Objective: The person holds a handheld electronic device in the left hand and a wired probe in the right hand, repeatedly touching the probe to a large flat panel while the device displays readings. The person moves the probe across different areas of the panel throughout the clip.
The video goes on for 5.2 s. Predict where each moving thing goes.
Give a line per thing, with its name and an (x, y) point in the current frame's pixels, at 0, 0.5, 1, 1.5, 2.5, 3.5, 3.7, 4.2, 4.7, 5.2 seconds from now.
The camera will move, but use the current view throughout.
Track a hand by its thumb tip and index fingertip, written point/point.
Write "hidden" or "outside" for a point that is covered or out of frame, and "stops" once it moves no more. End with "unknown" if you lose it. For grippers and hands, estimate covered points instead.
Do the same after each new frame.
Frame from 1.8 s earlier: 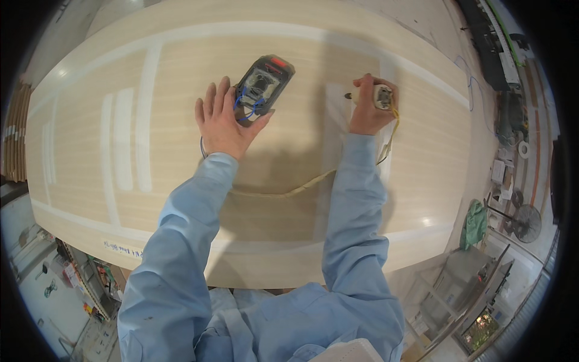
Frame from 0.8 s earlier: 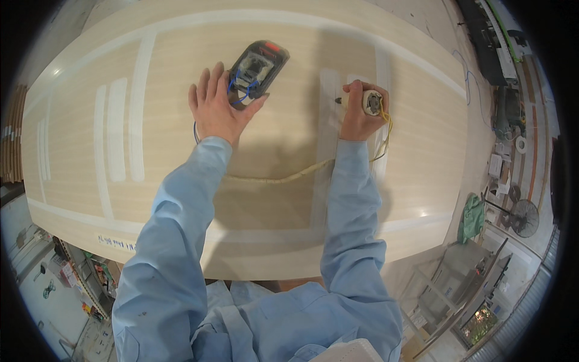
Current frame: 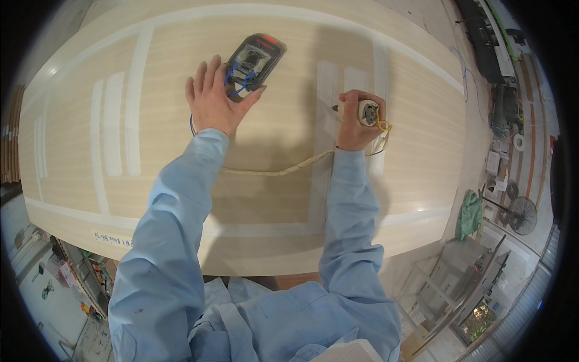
black battery device with red button: (254, 65) (252, 65) (236, 134) (231, 130) (233, 129) stops
tape-wrapped wired probe tool: (359, 111) (356, 120) (401, 212) (366, 132) (360, 148) (356, 170) (362, 180) (361, 192) (350, 202) (349, 207)
left hand: (261, 90)/(224, 64) (260, 90)/(223, 64) (231, 157)/(213, 118) (227, 156)/(207, 117) (228, 155)/(208, 117) (227, 152)/(207, 115) (227, 151)/(207, 115) (228, 152)/(207, 118) (229, 152)/(207, 119) (224, 150)/(207, 115)
right hand: (349, 90)/(359, 92) (348, 102)/(356, 104) (413, 194)/(415, 192) (362, 110)/(369, 115) (353, 127)/(363, 130) (349, 151)/(358, 154) (356, 160)/(365, 164) (354, 171)/(363, 175) (345, 182)/(354, 186) (344, 189)/(353, 193)

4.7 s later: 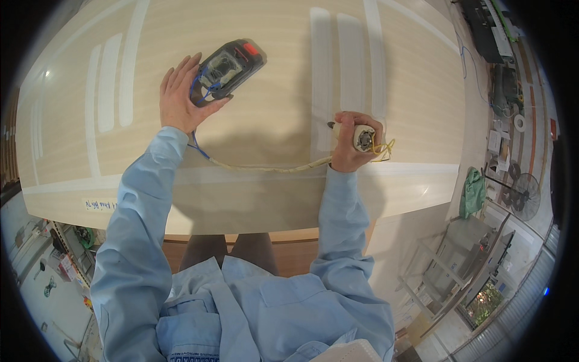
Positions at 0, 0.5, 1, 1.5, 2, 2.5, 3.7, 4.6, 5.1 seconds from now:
black battery device with red button: (227, 71) (227, 70) (227, 70) (226, 71) (223, 73) (250, 64) (258, 63) (254, 60) (254, 61)
tape-wrapped wired probe tool: (355, 136) (354, 143) (354, 152) (357, 166) (382, 200) (368, 218) (369, 197) (363, 188) (367, 186)
right hand: (347, 114)/(357, 118) (347, 123)/(357, 127) (346, 133)/(357, 137) (349, 146)/(360, 149) (383, 183)/(391, 187) (377, 205)/(378, 207) (370, 181)/(374, 184) (360, 168)/(367, 173) (366, 168)/(372, 171)

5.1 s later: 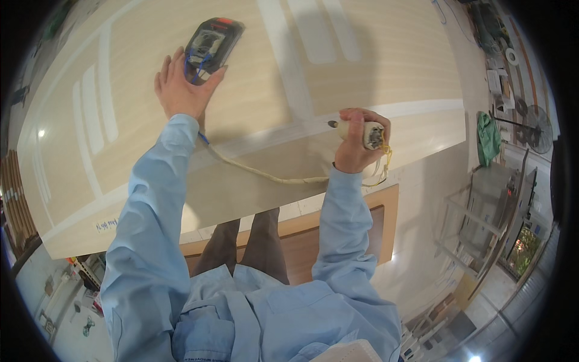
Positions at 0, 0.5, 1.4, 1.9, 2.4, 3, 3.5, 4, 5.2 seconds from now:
black battery device with red button: (212, 49) (209, 50) (207, 50) (206, 51) (206, 51) (223, 27) (231, 19) (230, 19) hidden
tape-wrapped wired probe tool: (361, 132) (375, 136) (372, 122) (379, 129) (383, 122) (398, 128) (404, 128) (402, 127) (418, 125)
left hand: (222, 72)/(184, 51) (220, 71)/(183, 49) (220, 71)/(182, 51) (219, 71)/(182, 51) (217, 72)/(180, 51) (239, 47)/(194, 34) (252, 36)/(202, 25) (250, 36)/(200, 25) unknown
right hand: (353, 113)/(361, 115) (368, 116)/(377, 119) (366, 104)/(376, 106) (373, 110)/(382, 112) (379, 103)/(387, 106) (394, 109)/(401, 114) (401, 109)/(405, 112) (399, 109)/(406, 113) (415, 106)/(420, 110)

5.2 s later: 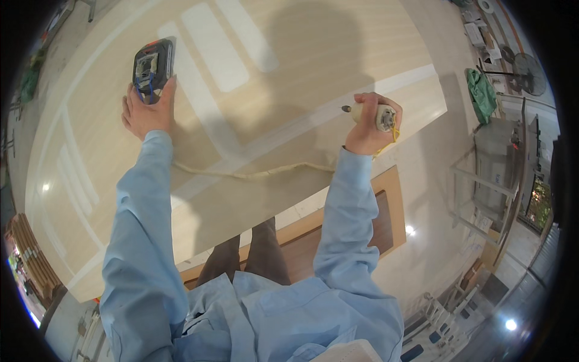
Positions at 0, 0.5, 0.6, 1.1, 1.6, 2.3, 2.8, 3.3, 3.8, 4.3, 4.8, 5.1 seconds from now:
black battery device with red button: hidden (152, 71) (152, 71) (151, 71) (150, 72) (159, 63) (155, 43) stops
tape-wrapped wired probe tool: (373, 115) (368, 116) (370, 119) (378, 120) (381, 111) (379, 108) (281, 62) (278, 66) (253, 78) (252, 76) (262, 73) (269, 68)
right hand: (363, 94)/(372, 97) (362, 97)/(370, 99) (363, 99)/(372, 101) (372, 100)/(381, 104) (375, 91)/(384, 94) (381, 86)/(383, 88) (261, 50)/(275, 45) (258, 53)/(272, 49) (234, 72)/(246, 64) (233, 69)/(244, 62) (244, 63)/(256, 56) (251, 58)/(263, 52)

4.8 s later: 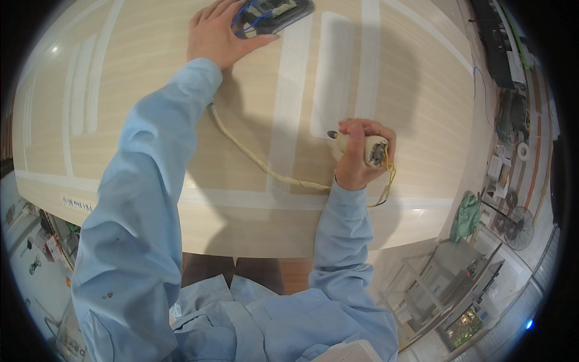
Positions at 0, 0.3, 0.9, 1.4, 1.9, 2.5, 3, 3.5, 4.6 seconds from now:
tape-wrapped wired probe tool: (363, 148) (371, 149) (353, 134) (370, 123) (364, 100) (370, 83) (366, 60) (366, 50) (371, 27)
right hand: (355, 124)/(370, 130) (364, 125)/(377, 130) (339, 112)/(356, 114) (355, 97)/(368, 100) (351, 77)/(362, 80) (358, 58)/(369, 61) (354, 39)/(364, 43) (356, 25)/(365, 30) (359, 4)/(368, 10)

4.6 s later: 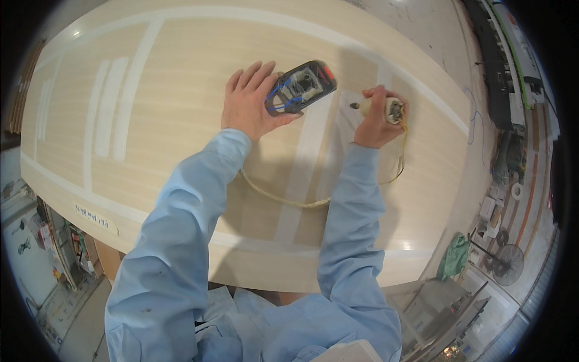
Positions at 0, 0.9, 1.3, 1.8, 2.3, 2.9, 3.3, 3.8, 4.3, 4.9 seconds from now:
tape-wrapped wired probe tool: (381, 110) (383, 101) (391, 108) (388, 122) (387, 138) (378, 156) (380, 171) (372, 192) (368, 201) (368, 208)
right hand: (375, 85)/(382, 92) (381, 80)/(387, 86) (390, 87)/(395, 93) (384, 99)/(392, 104) (382, 118)/(390, 122) (374, 138)/(383, 141) (374, 151)/(384, 155) (367, 170)/(378, 174) (364, 182)/(374, 186) (364, 188)/(373, 192)

